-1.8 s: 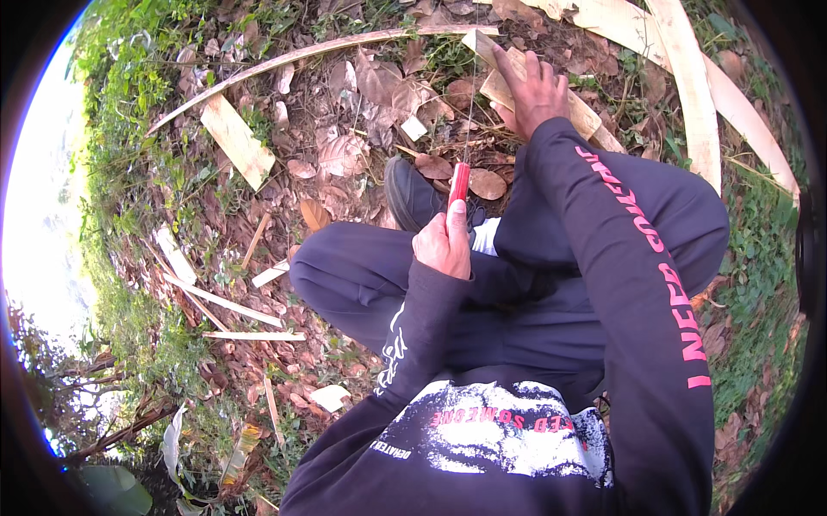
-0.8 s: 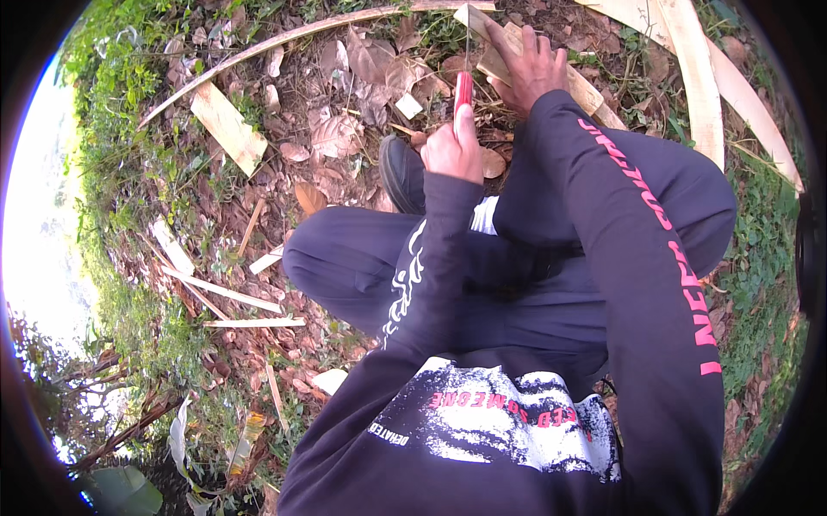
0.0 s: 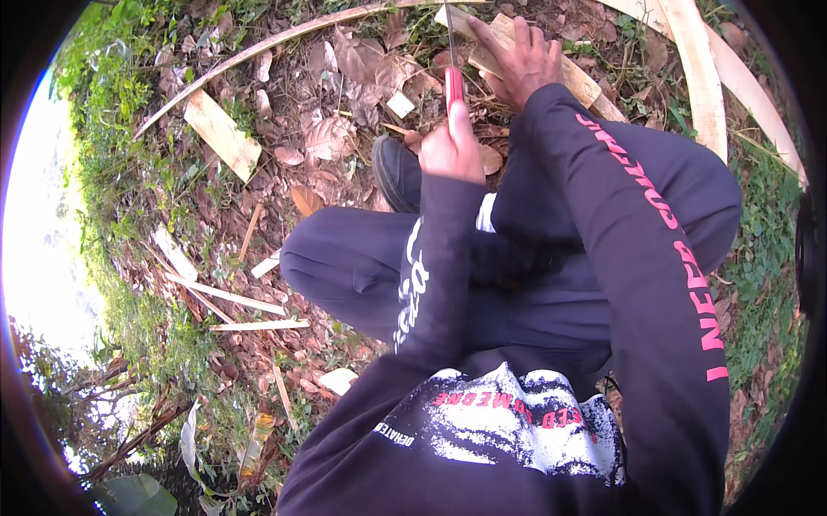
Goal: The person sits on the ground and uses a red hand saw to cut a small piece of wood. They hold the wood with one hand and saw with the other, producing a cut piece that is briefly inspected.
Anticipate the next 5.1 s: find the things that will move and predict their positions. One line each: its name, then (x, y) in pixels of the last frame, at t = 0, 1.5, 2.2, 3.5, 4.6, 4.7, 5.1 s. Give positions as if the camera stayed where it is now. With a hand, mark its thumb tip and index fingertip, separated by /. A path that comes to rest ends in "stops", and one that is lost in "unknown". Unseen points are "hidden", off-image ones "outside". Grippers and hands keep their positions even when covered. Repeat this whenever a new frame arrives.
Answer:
hand saw with red handle and blue blade: (452, 64) (452, 63) (399, 33) (307, 208) (292, 223) (273, 239) (133, 473)
short narrow piece of wood: (478, 32) (479, 34) (461, 22) (473, 67) (466, 59) (461, 58) (461, 30)
left hand: (459, 115)/(467, 146) (454, 111)/(464, 143) (436, 61)/(445, 98) (437, 170)/(449, 188) (406, 172)/(418, 197) (401, 181)/(413, 203) (213, 312)/(275, 290)
right hand: (496, 66)/(469, 19) (496, 71)/(468, 24) (482, 62)/(450, 15) (479, 107)/(452, 61) (473, 99)/(447, 50) (470, 93)/(452, 44) (498, 63)/(465, 15)

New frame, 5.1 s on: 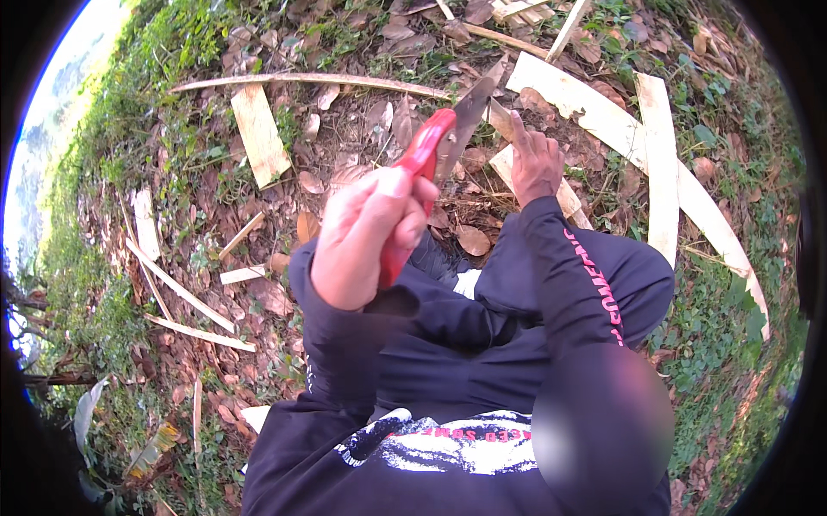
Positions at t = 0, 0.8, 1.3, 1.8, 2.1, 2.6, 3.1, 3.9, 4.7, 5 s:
hand saw with red handle and blue blade: (446, 135) (350, 90) (383, 96) stops
short narrow piece of wood: (505, 125) (559, 200) (481, 229) (478, 238) (472, 241) (472, 235) (467, 241) (495, 205) (494, 223) (492, 223)
left hand: (390, 174)/(425, 190) (394, 165)/(368, 153) (436, 214)/(447, 200) (434, 211)/(445, 209) (424, 211)/(436, 206) (425, 214)/(434, 207) (432, 224)/(444, 205) (475, 193)/(464, 178) (457, 194)/(459, 194) (466, 204)/(464, 179)
right hand: (518, 154)/(514, 116) (555, 226)/(574, 189) (483, 252)/(494, 220) (477, 260)/(485, 229) (470, 263)/(477, 230) (473, 258)/(481, 226) (470, 265)/(468, 224) (508, 227)/(516, 192) (493, 246)/(499, 221) (498, 241)/(486, 237)

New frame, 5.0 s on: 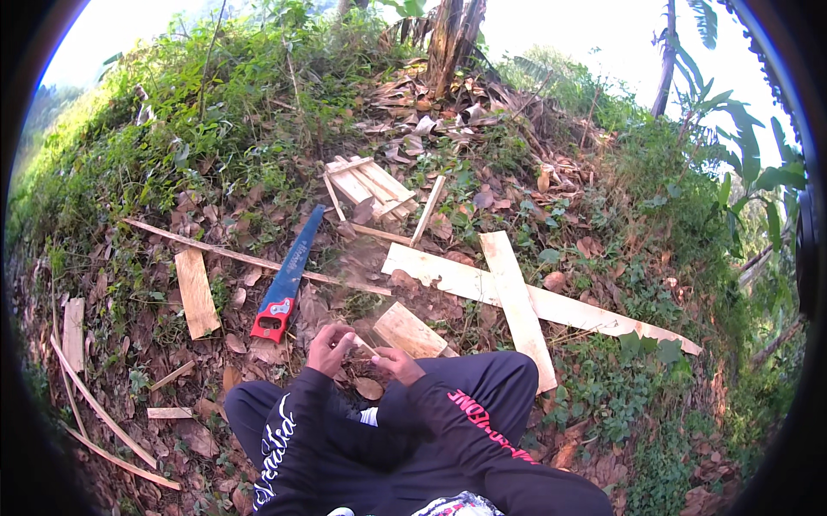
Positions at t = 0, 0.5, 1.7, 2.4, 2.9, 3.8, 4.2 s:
short narrow piece of wood: (367, 348) (371, 368) (332, 385) (356, 410) (355, 411) (360, 401) (353, 392)
left hand: (349, 336)/(346, 322) (353, 345)/(359, 343) (333, 346)/(338, 352) (364, 373)/(372, 380) (368, 373)/(377, 396) (353, 360)/(375, 383) (334, 353)/(362, 366)
right hand: (372, 359)/(365, 360) (375, 356)/(348, 369) (494, 384)/(493, 334) (370, 381)/(371, 368) (378, 375)/(378, 376) (391, 362)/(386, 366) (415, 344)/(428, 333)

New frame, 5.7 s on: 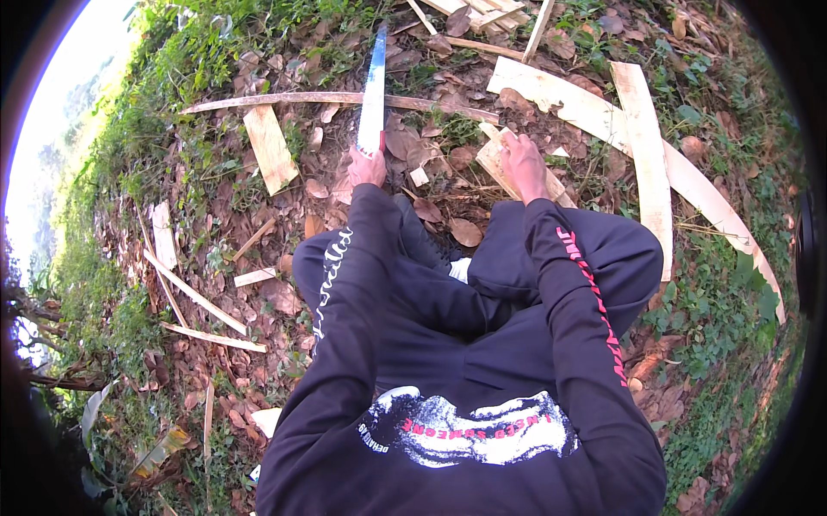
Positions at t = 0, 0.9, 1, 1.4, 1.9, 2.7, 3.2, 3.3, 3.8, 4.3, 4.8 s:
hand saw with red handle and blue blade: (372, 106) (479, 141) (480, 142) (484, 141) (476, 145) (370, 148) stops
short narrow piece of wood: (501, 141) (497, 157) (497, 158) (498, 161) (496, 153) (469, 210) (450, 217) (451, 215) (492, 203) (495, 199) (491, 191)
left hand: (377, 148)/(363, 148) (464, 186)/(461, 170) (463, 187)/(460, 171) (465, 185)/(462, 169) (450, 175)/(451, 162) (430, 192)/(443, 193) (426, 196)/(428, 201) (426, 194)/(429, 197) (480, 228)/(479, 221) (476, 228)/(477, 221) (478, 222)/(480, 214)
right hand: (506, 151)/(508, 139) (494, 157)/(497, 150) (493, 156)/(496, 150) (495, 157)/(497, 151) (500, 161)/(502, 151) (470, 225)/(475, 195) (453, 228)/(449, 202) (455, 226)/(451, 200) (497, 201)/(499, 186) (503, 198)/(507, 186) (495, 202)/(494, 193)

